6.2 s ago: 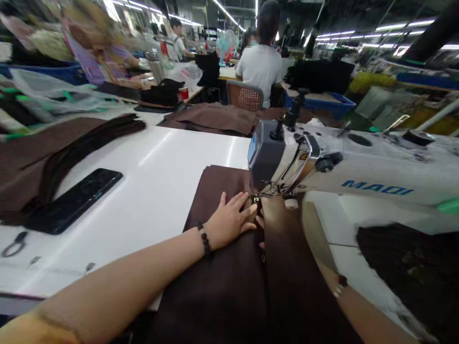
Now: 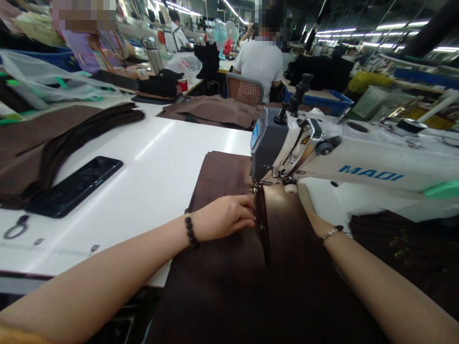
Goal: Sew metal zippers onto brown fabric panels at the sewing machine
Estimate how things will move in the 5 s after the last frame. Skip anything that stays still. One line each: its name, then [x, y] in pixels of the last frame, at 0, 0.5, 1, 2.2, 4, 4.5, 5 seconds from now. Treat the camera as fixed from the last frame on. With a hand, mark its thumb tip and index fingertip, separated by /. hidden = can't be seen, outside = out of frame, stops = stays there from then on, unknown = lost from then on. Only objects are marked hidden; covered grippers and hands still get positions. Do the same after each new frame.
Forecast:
brown fabric panel with metal zipper: [258, 256] [259, 280] [255, 238] [295, 217] [262, 271] [264, 272] [263, 267]
left hand: [254, 225]/[255, 226] [242, 334]/[257, 282] [273, 314]/[282, 298] [311, 269]/[263, 293] [256, 314]/[267, 268] [257, 313]/[268, 269] [257, 310]/[268, 271]

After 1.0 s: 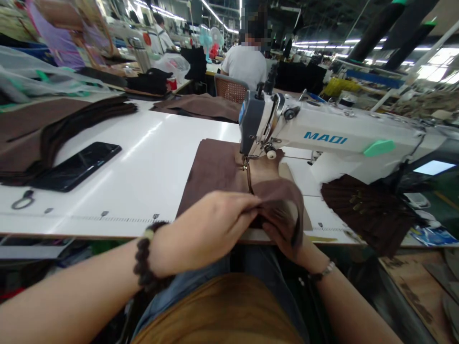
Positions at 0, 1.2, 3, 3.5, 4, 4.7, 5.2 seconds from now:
brown fabric panel with metal zipper: [244, 186] [271, 165] [251, 221] [253, 221] [252, 218] [252, 214] [252, 213]
left hand: [256, 212]/[263, 214] [273, 165]/[248, 187] [247, 249]/[255, 220] [248, 247]/[256, 220] [248, 246]/[256, 222] [253, 252]/[260, 222] [256, 250]/[261, 222]
right hand: [265, 224]/[263, 211] [262, 232]/[249, 217] unknown

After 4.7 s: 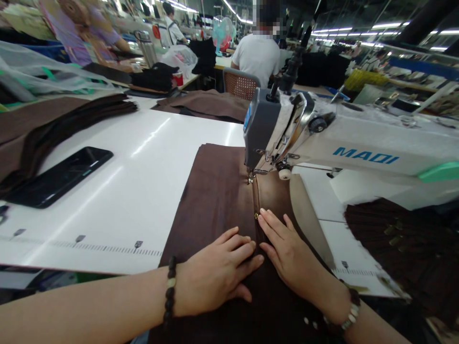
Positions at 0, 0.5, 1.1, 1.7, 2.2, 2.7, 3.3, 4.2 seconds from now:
brown fabric panel with metal zipper: [257, 247] [257, 246] [257, 238] [256, 232] [251, 219] [249, 208] [249, 203] [251, 202]
left hand: [256, 305]/[266, 260] [260, 304]/[267, 259] [254, 285]/[263, 247] [253, 273]/[261, 239] [250, 246]/[258, 221] [248, 223]/[255, 205] [247, 218]/[251, 205] [254, 226]/[257, 202]
right hand: [267, 242]/[257, 219] [269, 241]/[257, 220] [265, 231]/[256, 211] [263, 224]/[257, 204] [260, 207]/[256, 191] [257, 193]/[254, 181] [256, 189]/[254, 182] [258, 188]/[253, 183]

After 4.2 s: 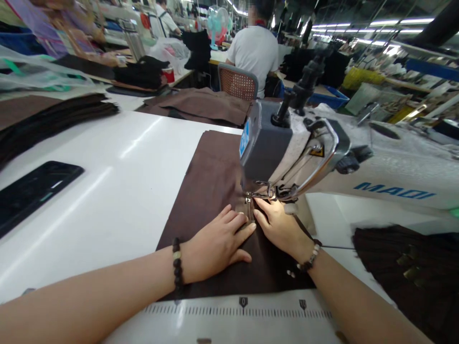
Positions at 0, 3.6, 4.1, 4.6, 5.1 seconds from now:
brown fabric panel with metal zipper: [250, 227] [300, 224] [304, 224] [310, 221] [312, 222]
left hand: [253, 261]/[256, 228] [237, 217]/[244, 218] [246, 219]/[244, 219] [240, 200]/[241, 207] [242, 212]/[249, 210]

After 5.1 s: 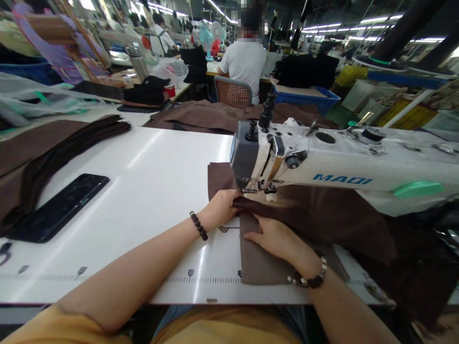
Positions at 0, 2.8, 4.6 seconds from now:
brown fabric panel with metal zipper: [294, 210] [281, 215] [286, 209]
left hand: [238, 207]/[244, 204] [247, 206]/[245, 209] [250, 219]/[237, 210]
right hand: [246, 234]/[247, 207] [291, 237]/[285, 240] [252, 209]/[250, 206]

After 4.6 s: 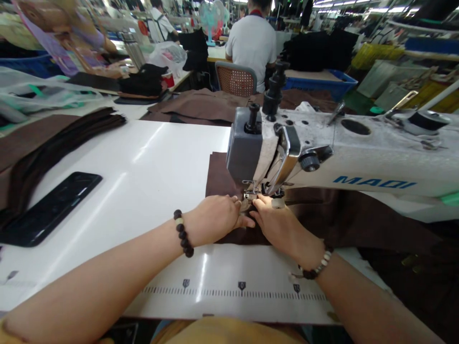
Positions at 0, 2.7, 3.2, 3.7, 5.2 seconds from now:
brown fabric panel with metal zipper: [294, 212] [286, 219] [288, 219] [287, 220] [289, 217]
left hand: [252, 224]/[238, 212] [253, 226]/[242, 201] stops

